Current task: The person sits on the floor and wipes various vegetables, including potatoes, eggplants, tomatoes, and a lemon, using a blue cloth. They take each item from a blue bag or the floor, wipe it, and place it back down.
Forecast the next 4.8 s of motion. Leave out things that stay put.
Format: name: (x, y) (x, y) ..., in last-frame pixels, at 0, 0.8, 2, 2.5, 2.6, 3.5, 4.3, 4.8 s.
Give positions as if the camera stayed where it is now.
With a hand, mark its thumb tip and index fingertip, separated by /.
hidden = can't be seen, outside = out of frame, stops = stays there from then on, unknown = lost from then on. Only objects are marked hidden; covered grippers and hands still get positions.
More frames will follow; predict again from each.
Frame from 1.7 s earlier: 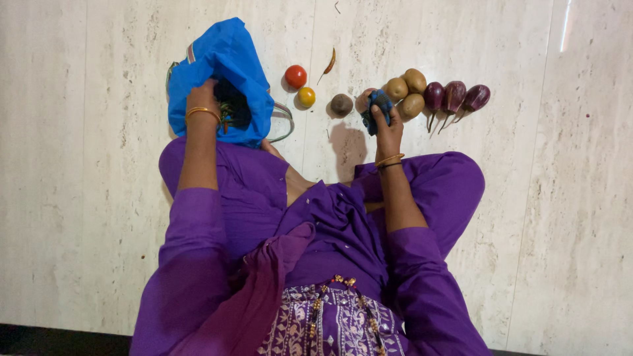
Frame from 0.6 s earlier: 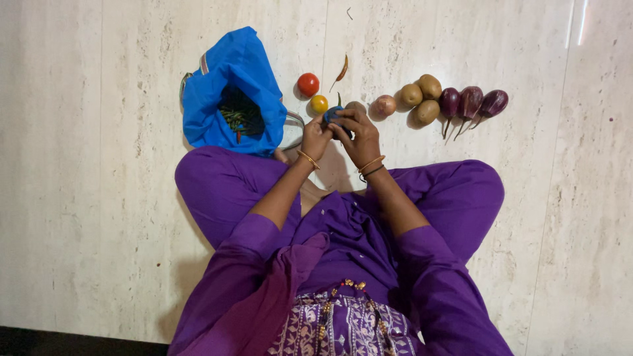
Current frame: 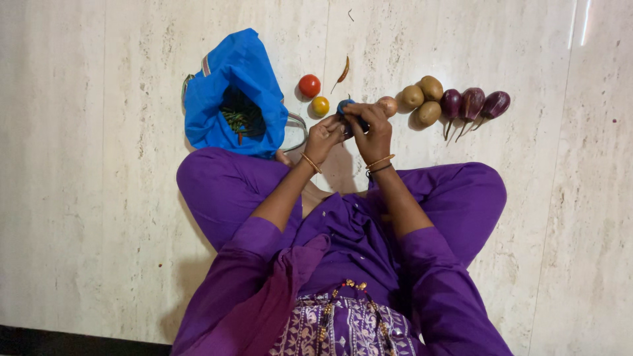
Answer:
blue cloth: (348, 113) (348, 119) (341, 126) (342, 126) (341, 128) (369, 114) (387, 95) (387, 97)
dark green chili: (347, 101) hidden hidden hidden (339, 106) (345, 119) (336, 57) (348, 61)
left hand: (342, 128)/(346, 115) (340, 128)/(342, 112) (332, 122)/(334, 104) (326, 117)/(336, 106) (325, 116)/(337, 105) (345, 128)/(349, 110) (341, 79)/(337, 61) (343, 66)/(344, 51)
right hand: (349, 118)/(348, 109) (347, 122)/(347, 114) (340, 126)/(340, 118) (340, 128)/(341, 119) (340, 128)/(340, 120) (367, 112)/(369, 102) (392, 92)/(394, 82) (393, 95)/(395, 85)

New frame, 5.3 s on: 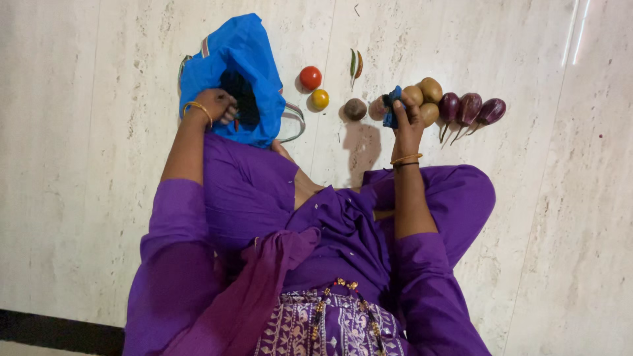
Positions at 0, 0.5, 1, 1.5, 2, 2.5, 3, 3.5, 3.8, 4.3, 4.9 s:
blue cloth: (392, 106) (388, 107) (389, 110) (389, 109) (355, 124) (348, 128) (349, 127) (355, 127) (353, 124) (358, 127) (362, 123)
left hand: (230, 97)/(236, 103) (242, 104)/(237, 89) (241, 96)/(238, 96) (230, 73)/(239, 78) (340, 123)/(344, 110) (345, 131)/(349, 112) (346, 133)/(350, 116) (346, 134)/(350, 125) (344, 134)/(344, 131) (347, 136)/(344, 133) (345, 133)/(351, 126)
right hand: (399, 102)/(400, 92) (394, 103)/(395, 93) (395, 107)/(396, 97) (394, 107)/(395, 96) (354, 124)/(356, 114) (346, 128)/(346, 118) (347, 129)/(346, 119) (352, 124)/(352, 114) (350, 125)/(348, 114) (355, 123)/(354, 113) (360, 122)/(359, 112)

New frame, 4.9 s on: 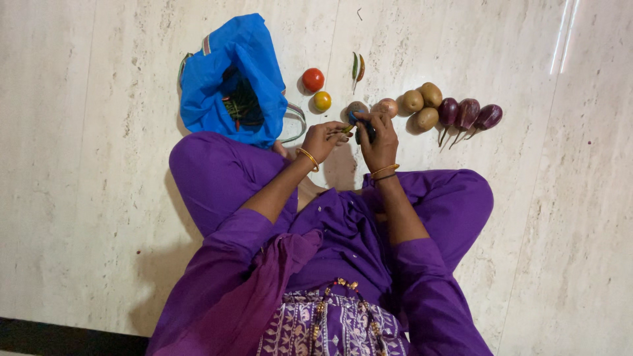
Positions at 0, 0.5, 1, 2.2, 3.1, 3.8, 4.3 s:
blue cloth: (361, 125) (358, 128) (360, 126) (346, 134) (361, 129) stops
yellowish-green chili: (345, 129) (341, 125) (342, 123) (335, 119) (341, 127) stops
left hand: (341, 134)/(347, 127) (338, 129)/(341, 123) (338, 127)/(340, 122) (336, 125)/(333, 112) (340, 130)/(342, 126) stops
right hand: (359, 124)/(358, 114) (354, 127)/(354, 116) (356, 126)/(358, 113) (344, 134)/(344, 123) (358, 129)/(356, 118) (352, 129)/(350, 118) (352, 129)/(351, 120)

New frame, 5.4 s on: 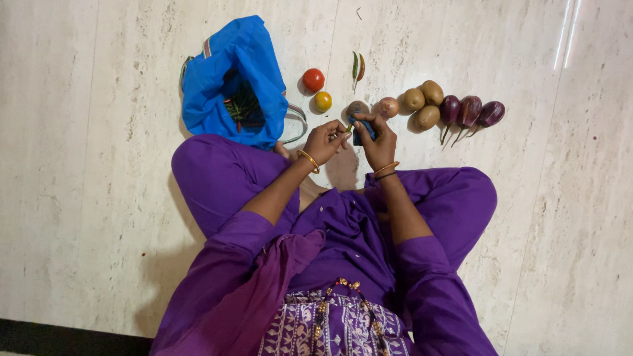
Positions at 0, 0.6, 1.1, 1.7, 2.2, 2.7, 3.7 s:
blue cloth: (362, 129) (382, 118) (406, 107) (408, 102) (409, 104) (411, 105) (406, 113)
yellowish-green chili: (347, 129) (351, 120) (350, 67) (349, 57) (349, 52) (351, 56) (355, 66)
left hand: (348, 135)/(345, 136) (347, 132)/(343, 134) (344, 68)/(343, 70) (339, 73)/(347, 54) (344, 79)/(355, 51) (350, 62)/(358, 48) (224, 110)/(227, 83)
right hand: (356, 124)/(357, 116) (379, 112)/(381, 104) (406, 101)/(411, 92) (408, 97)/(413, 88) (409, 99)/(414, 90) (411, 99)/(416, 88) (405, 108)/(409, 97)

